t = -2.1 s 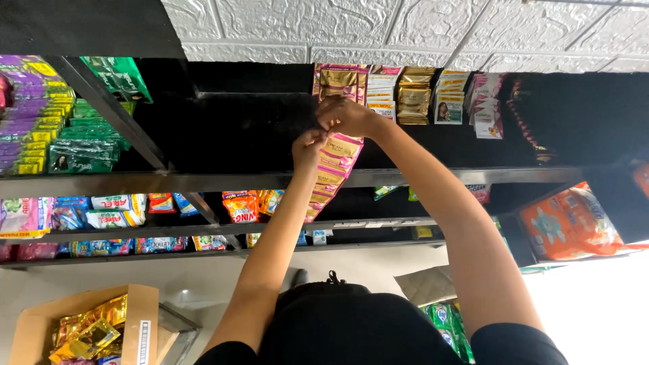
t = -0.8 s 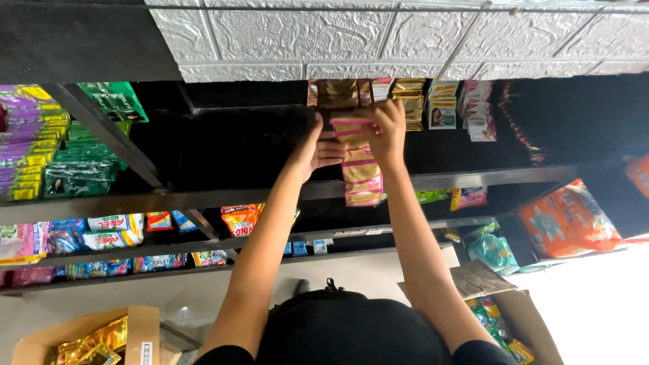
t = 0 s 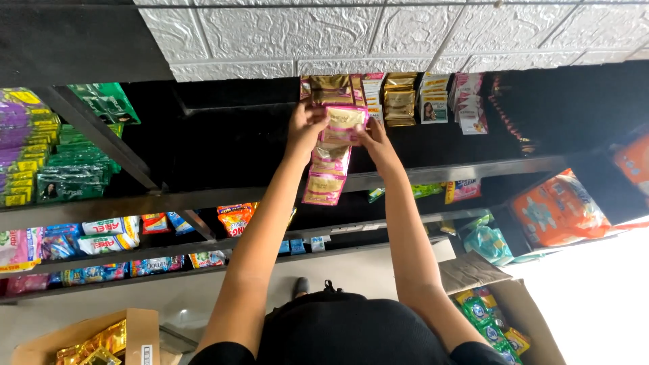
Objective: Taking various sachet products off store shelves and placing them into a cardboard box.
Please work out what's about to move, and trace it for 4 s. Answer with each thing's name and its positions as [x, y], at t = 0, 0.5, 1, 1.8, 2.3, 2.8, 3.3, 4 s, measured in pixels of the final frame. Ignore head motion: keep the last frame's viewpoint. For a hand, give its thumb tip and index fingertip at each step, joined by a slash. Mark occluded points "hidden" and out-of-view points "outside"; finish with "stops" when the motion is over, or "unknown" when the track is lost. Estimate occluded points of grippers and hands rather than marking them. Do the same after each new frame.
pink and gold sachet strip: [333, 154] [339, 149] [328, 152] [338, 135] [337, 130] [328, 137] [330, 113] [324, 91]
left hand: [329, 118]/[317, 96] [328, 127]/[320, 124] [323, 128]/[321, 128] [325, 146]/[318, 126] [322, 124]/[320, 121] [316, 146]/[310, 124] [315, 103]/[310, 98] [322, 95]/[312, 75]
right hand: [365, 126]/[366, 116] [352, 121]/[355, 119] [345, 144]/[342, 145] [357, 145]/[367, 124] [344, 128]/[351, 114] [337, 138]/[347, 117] [336, 106]/[342, 94] [328, 96]/[327, 74]

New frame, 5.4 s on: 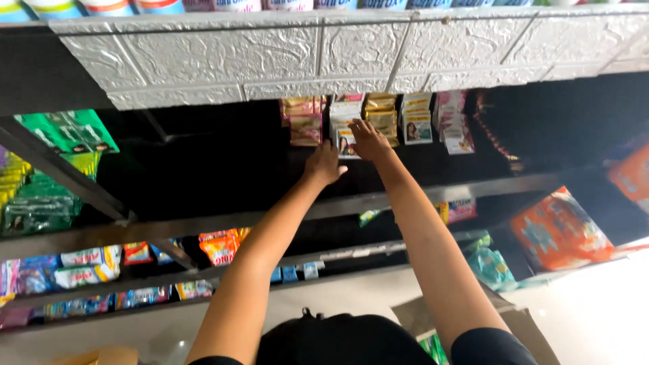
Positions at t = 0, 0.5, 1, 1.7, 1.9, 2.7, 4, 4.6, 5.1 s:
white and pink Cream Silk sachet stack: [347, 140] [353, 134] [350, 130] [358, 172] [353, 169] [365, 159] [367, 149] [360, 160] [283, 274]
gold sachet stack: [383, 126] [383, 126] [383, 126] [383, 126] [383, 126] [383, 126] [386, 140] [418, 147] [301, 267]
left hand: [346, 171]/[340, 143] [350, 149]/[339, 129] [354, 142]/[332, 116] [352, 175]/[341, 148] [348, 184]/[339, 159] [349, 173]/[347, 161] [354, 159]/[348, 149] [354, 175]/[351, 166] [303, 284]/[296, 267]
right hand: [352, 145]/[350, 125] [345, 100]/[342, 82] [339, 108]/[337, 97] [348, 152]/[344, 144] [350, 160]/[341, 147] [372, 143]/[368, 131] [373, 145]/[370, 137] [411, 150]/[408, 141] [312, 267]/[306, 246]

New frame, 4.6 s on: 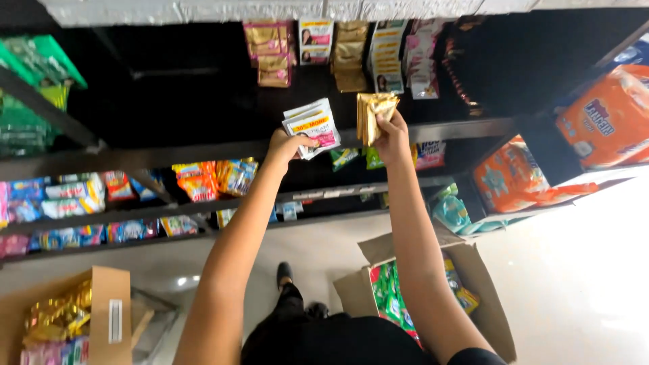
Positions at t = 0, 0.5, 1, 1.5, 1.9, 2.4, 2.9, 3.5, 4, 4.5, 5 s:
white and pink Cream Silk sachet stack: [312, 128] [237, 248] outside outside outside outside outside outside outside hidden hidden
gold sachet stack: [374, 116] [247, 245] outside outside [27, 362] outside stops
left hand: [313, 143]/[311, 131] [256, 259]/[250, 241] outside outside outside outside [69, 350]/[73, 343] [256, 364]/[258, 359] [308, 312]/[311, 307] [329, 231]/[329, 227] [332, 191]/[336, 184]
right hand: [379, 116]/[378, 104] [263, 242]/[258, 220] outside outside/[71, 353] outside/[4, 351] [78, 318]/[77, 310] [96, 344]/[95, 336] [285, 363]/[283, 357] [354, 318]/[354, 312] [369, 243]/[368, 238] [366, 198]/[364, 190]

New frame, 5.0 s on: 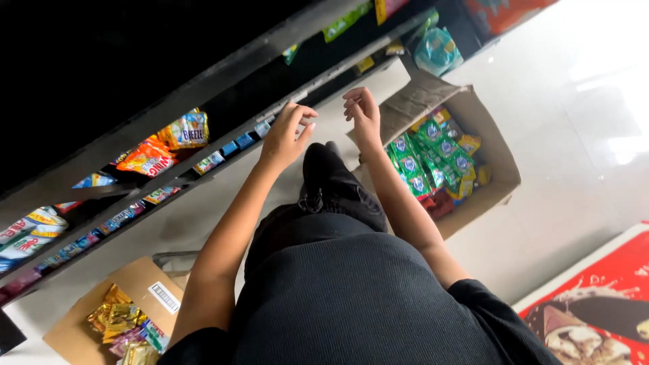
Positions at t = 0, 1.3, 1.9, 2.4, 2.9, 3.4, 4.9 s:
white and teal Cream Silk sachet stack: hidden outside outside outside outside outside [212, 228]
pale pink and white sachet stack: hidden outside outside outside outside outside [206, 164]
left hand: [313, 125]/[314, 115] outside outside outside outside outside [212, 233]/[187, 243]
right hand: [352, 105]/[347, 97] outside outside outside outside outside [200, 169]/[181, 163]

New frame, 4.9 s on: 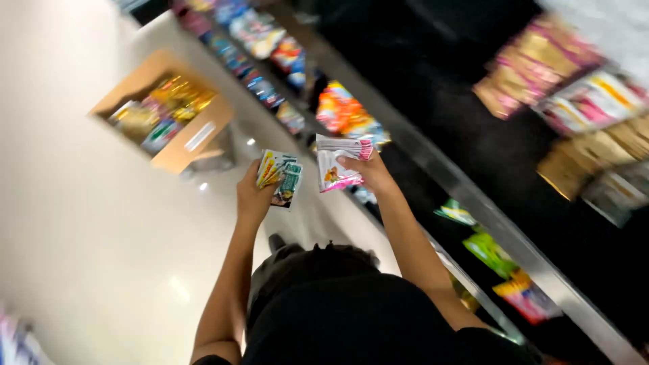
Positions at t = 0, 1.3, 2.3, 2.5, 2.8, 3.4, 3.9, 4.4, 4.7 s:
white and teal Cream Silk sachet stack: [281, 177] [134, 137] [139, 110] [139, 110] [139, 110] [139, 110] hidden hidden hidden
pale pink and white sachet stack: [342, 163] [177, 99] [174, 110] [174, 110] [174, 110] [174, 110] hidden hidden hidden
left hand: [281, 179]/[267, 158] [125, 132]/[120, 137] [170, 134]/[170, 131] [198, 120]/[200, 116] [257, 157]/[262, 154] [333, 279]/[339, 280] [429, 308]/[435, 310] [588, 344]/[605, 343] outside
right hand: [341, 160]/[342, 143] [165, 90]/[169, 88] [207, 139]/[210, 137] [226, 134]/[227, 130] [286, 194]/[285, 185] [346, 349]/[351, 343] outside/[439, 364] outside outside

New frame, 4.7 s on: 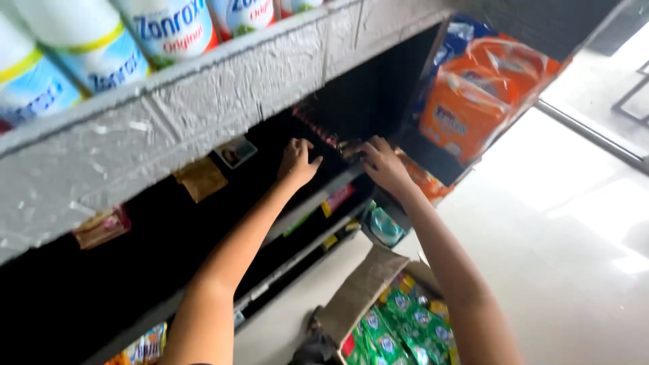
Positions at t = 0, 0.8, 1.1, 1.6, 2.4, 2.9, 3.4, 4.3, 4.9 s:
black and pink sachet stack: [333, 134] [319, 130] [321, 131] [320, 128] [342, 144] [349, 148] [341, 136] [316, 329] outside
left hand: [320, 159]/[311, 148] [305, 109]/[298, 91] [313, 104]/[293, 79] [299, 100]/[287, 83] [342, 140]/[331, 135] [360, 159]/[340, 134] [352, 147]/[336, 121] [324, 331]/[305, 307] outside
right hand: [363, 164]/[359, 150] [322, 140]/[321, 111] [325, 143]/[324, 113] [326, 142]/[325, 113] [346, 130]/[343, 122] [345, 126]/[343, 127] [342, 110]/[342, 121] [317, 281]/[314, 288] outside

